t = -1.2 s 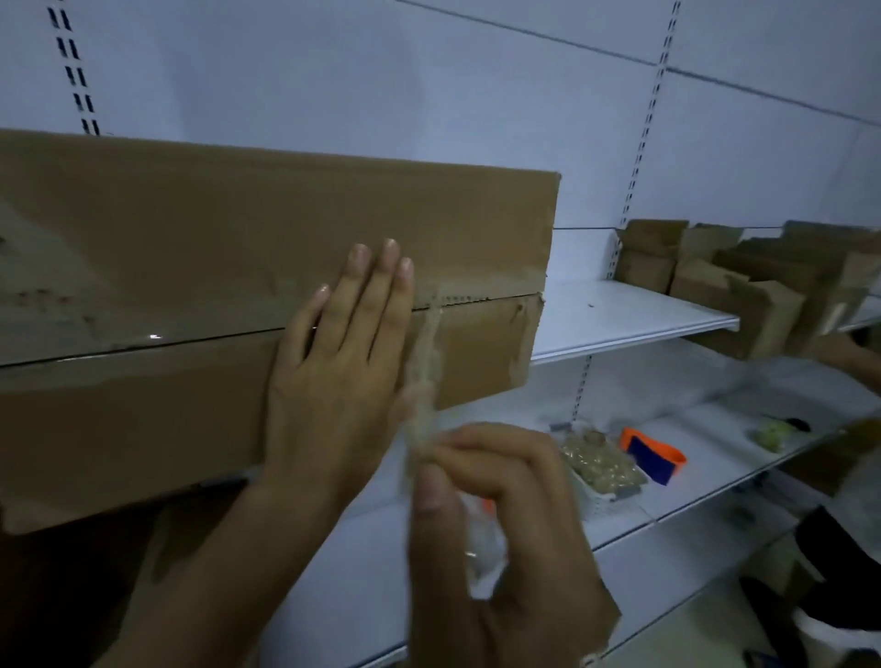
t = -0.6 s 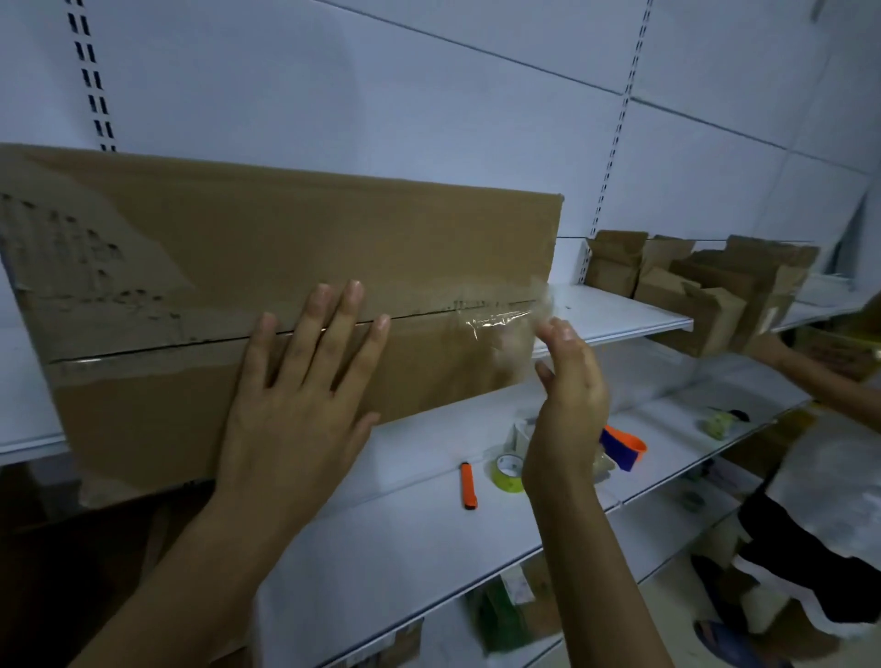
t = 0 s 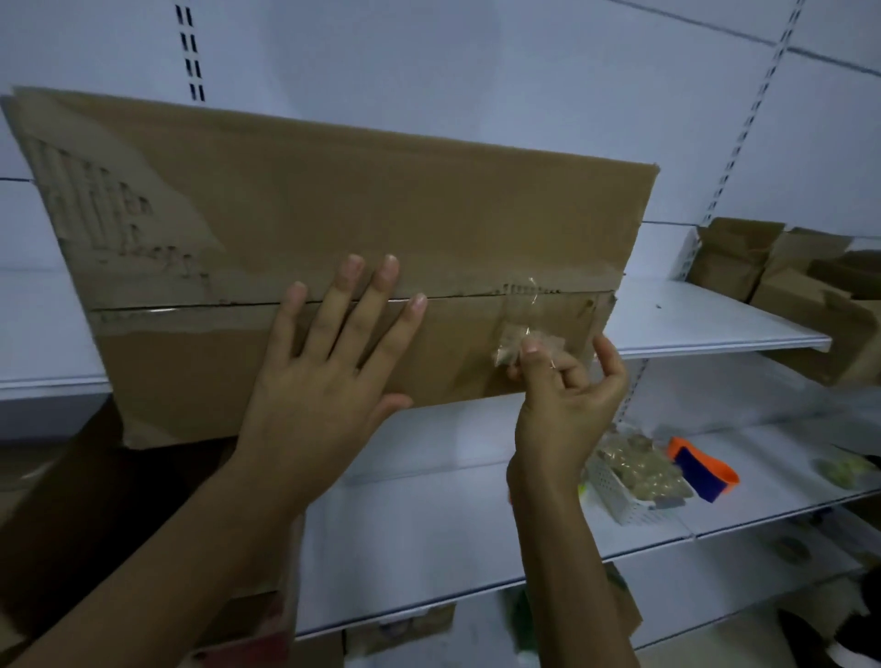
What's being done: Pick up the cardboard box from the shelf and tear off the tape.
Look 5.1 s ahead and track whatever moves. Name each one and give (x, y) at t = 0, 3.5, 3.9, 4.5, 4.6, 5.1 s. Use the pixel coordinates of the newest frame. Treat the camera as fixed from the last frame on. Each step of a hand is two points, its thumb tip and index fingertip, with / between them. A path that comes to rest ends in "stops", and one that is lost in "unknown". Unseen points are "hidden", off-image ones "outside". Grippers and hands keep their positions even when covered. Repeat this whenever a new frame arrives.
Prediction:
brown cardboard box with cartoon print: (337, 275) (196, 240) (119, 232) outside outside (240, 244)
strip of clear packing tape: (526, 337) (264, 316) (165, 303) outside outside (95, 274)
left hand: (408, 380)/(405, 283) (218, 453)/(205, 343) unknown
right hand: (530, 341)/(589, 326) (251, 322)/(276, 333) unknown

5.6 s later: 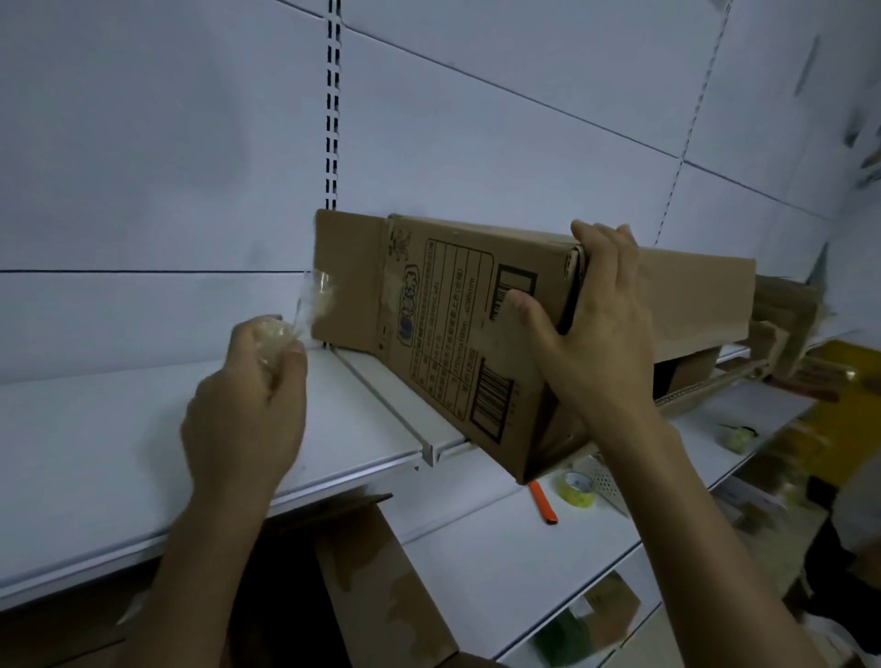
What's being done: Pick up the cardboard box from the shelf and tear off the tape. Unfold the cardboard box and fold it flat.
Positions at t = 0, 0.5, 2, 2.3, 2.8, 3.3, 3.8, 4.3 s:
brown cardboard box with cartoon print: (530, 331) (537, 327) (473, 325) stops
strip of clear packing tape: (282, 331) (408, 460) (792, 532) (770, 495) (660, 460) hidden hidden hidden
left hand: (287, 336)/(278, 319) (424, 469)/(451, 430) (708, 525)/(709, 522) (711, 493)/(715, 493) (676, 440)/(676, 443) (685, 448)/(686, 449) (722, 422)/(697, 414) (861, 397)/(816, 363)
right hand: (519, 288)/(577, 225) (596, 349)/(653, 321) (801, 545)/(795, 528) (772, 500)/(771, 493) (663, 451)/(660, 455) (666, 457)/(666, 461) (726, 426)/(709, 413) (823, 336)/(813, 310)

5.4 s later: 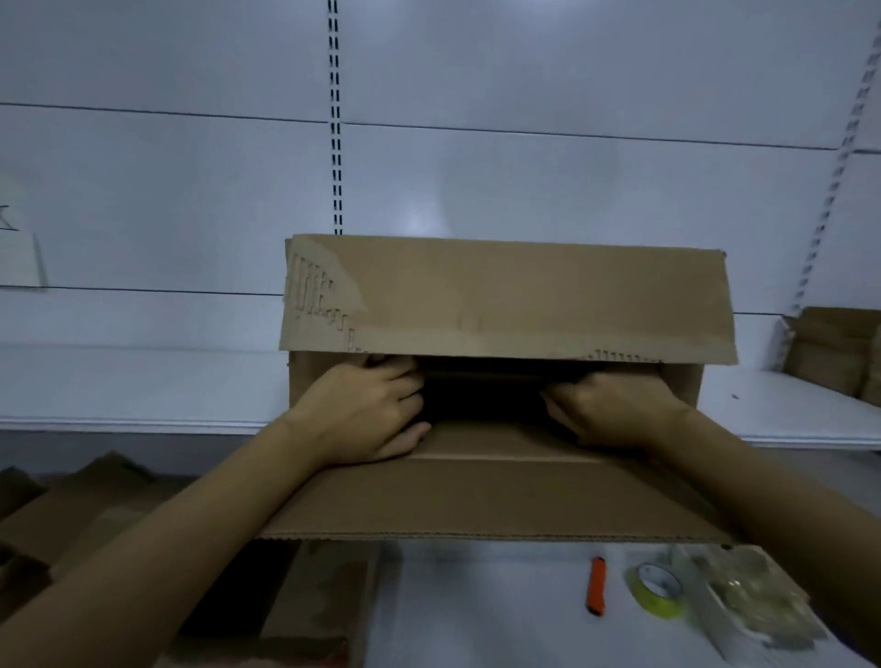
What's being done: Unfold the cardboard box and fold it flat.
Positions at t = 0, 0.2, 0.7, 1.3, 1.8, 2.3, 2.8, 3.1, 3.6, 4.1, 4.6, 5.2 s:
brown cardboard box with cartoon print: (502, 372) (520, 369) (492, 334) (528, 343) (520, 323) (535, 394) (528, 419) (503, 426) (384, 427) (345, 429) (160, 421) outside
left hand: (426, 420)/(393, 413) (410, 408)/(384, 403) (269, 395)/(252, 393) (332, 421)/(363, 382) (197, 416)/(232, 322) (282, 510)/(355, 454) (268, 545)/(345, 518) (176, 574)/(260, 530) (124, 625)/(167, 535) (57, 647)/(152, 520) outside outside
right hand: (540, 390)/(547, 397) (546, 374)/(577, 394) (496, 341)/(524, 358) (559, 356)/(588, 386) (579, 276)/(581, 333) (716, 530)/(707, 561) (425, 653)/(444, 496) (348, 653)/(396, 550) (175, 610)/(203, 558) (440, 657)/(363, 539) (37, 539)/outside outside

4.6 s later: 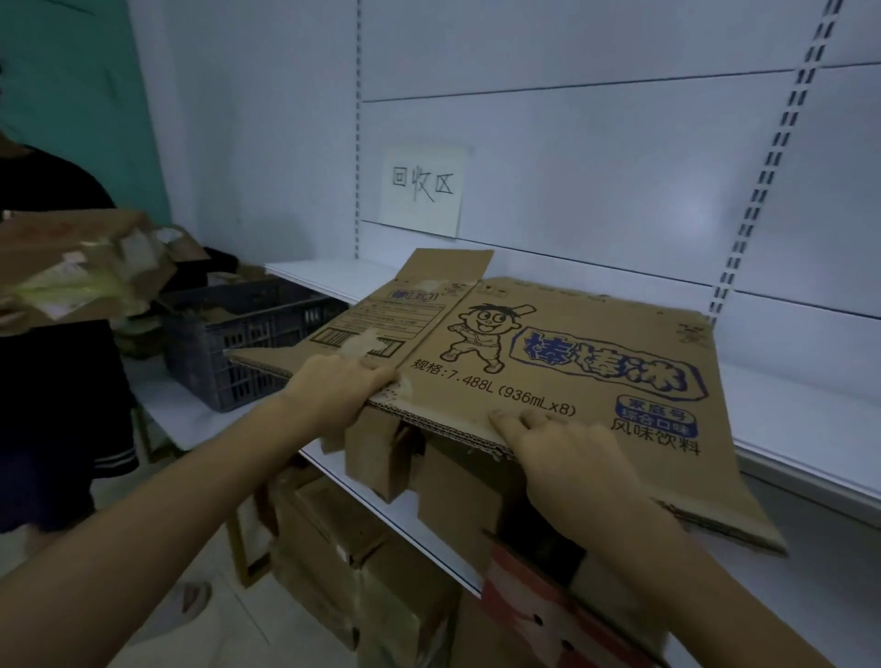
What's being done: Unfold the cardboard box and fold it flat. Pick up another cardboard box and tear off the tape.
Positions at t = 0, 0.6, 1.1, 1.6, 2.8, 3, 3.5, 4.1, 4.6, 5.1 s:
brown cardboard box with cartoon print: (516, 365) (415, 321) (404, 323) (401, 327) (384, 291) (384, 291) (384, 291) hidden hidden hidden
red and brown cardboard box: (571, 592) (571, 592) (571, 592) (571, 592) (571, 592) (571, 592) (571, 592) (579, 544) (580, 552) (625, 558)
left hand: (369, 389)/(401, 365) (262, 287)/(290, 276) (236, 291)/(262, 272) (239, 306)/(250, 285) (289, 350)/(271, 280) (313, 387)/(295, 305) (457, 628)/(486, 555) (495, 587)/(530, 577) (504, 577)/(536, 559) (554, 623)/(595, 604)
right hand: (525, 445)/(488, 392) (323, 283)/(344, 290) (352, 284)/(395, 288) (340, 284)/(388, 281) (317, 277)/(325, 278) (331, 296)/(332, 293) (570, 533)/(561, 538) (560, 621)/(590, 606) (555, 571)/(563, 584) (704, 533)/(714, 567)

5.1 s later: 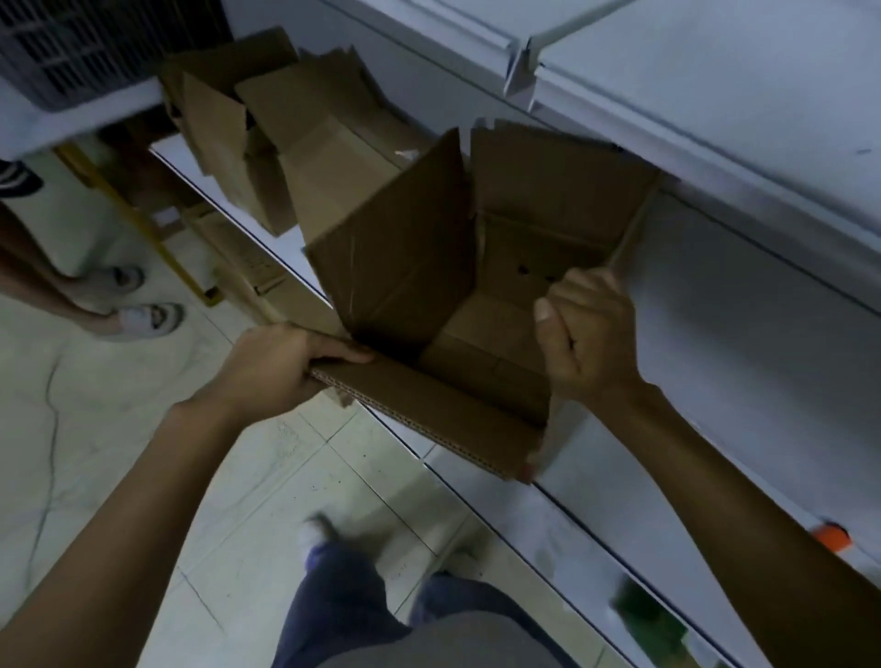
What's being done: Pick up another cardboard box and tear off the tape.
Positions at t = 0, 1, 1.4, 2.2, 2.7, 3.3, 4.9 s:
red and brown cardboard box: (475, 310) (424, 482) (368, 485) (179, 427) (262, 477) (266, 497) outside
left hand: (339, 374)/(386, 360) (170, 593)/(170, 552) (38, 634)/(45, 592) outside outside outside unknown
right hand: (548, 288)/(550, 331) (489, 631)/(681, 601) (438, 641)/(483, 599) (338, 583)/(345, 569) (281, 633)/(339, 553) (296, 637)/(330, 617) unknown

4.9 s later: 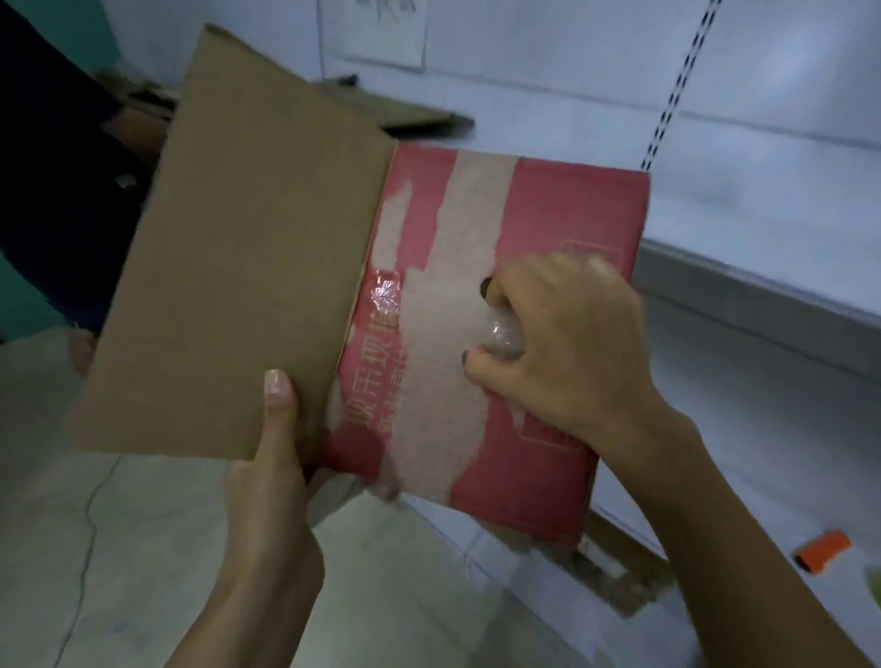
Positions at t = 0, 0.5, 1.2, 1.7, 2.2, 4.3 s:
red and brown cardboard box: (392, 296) hidden outside outside (789, 106) (708, 74)

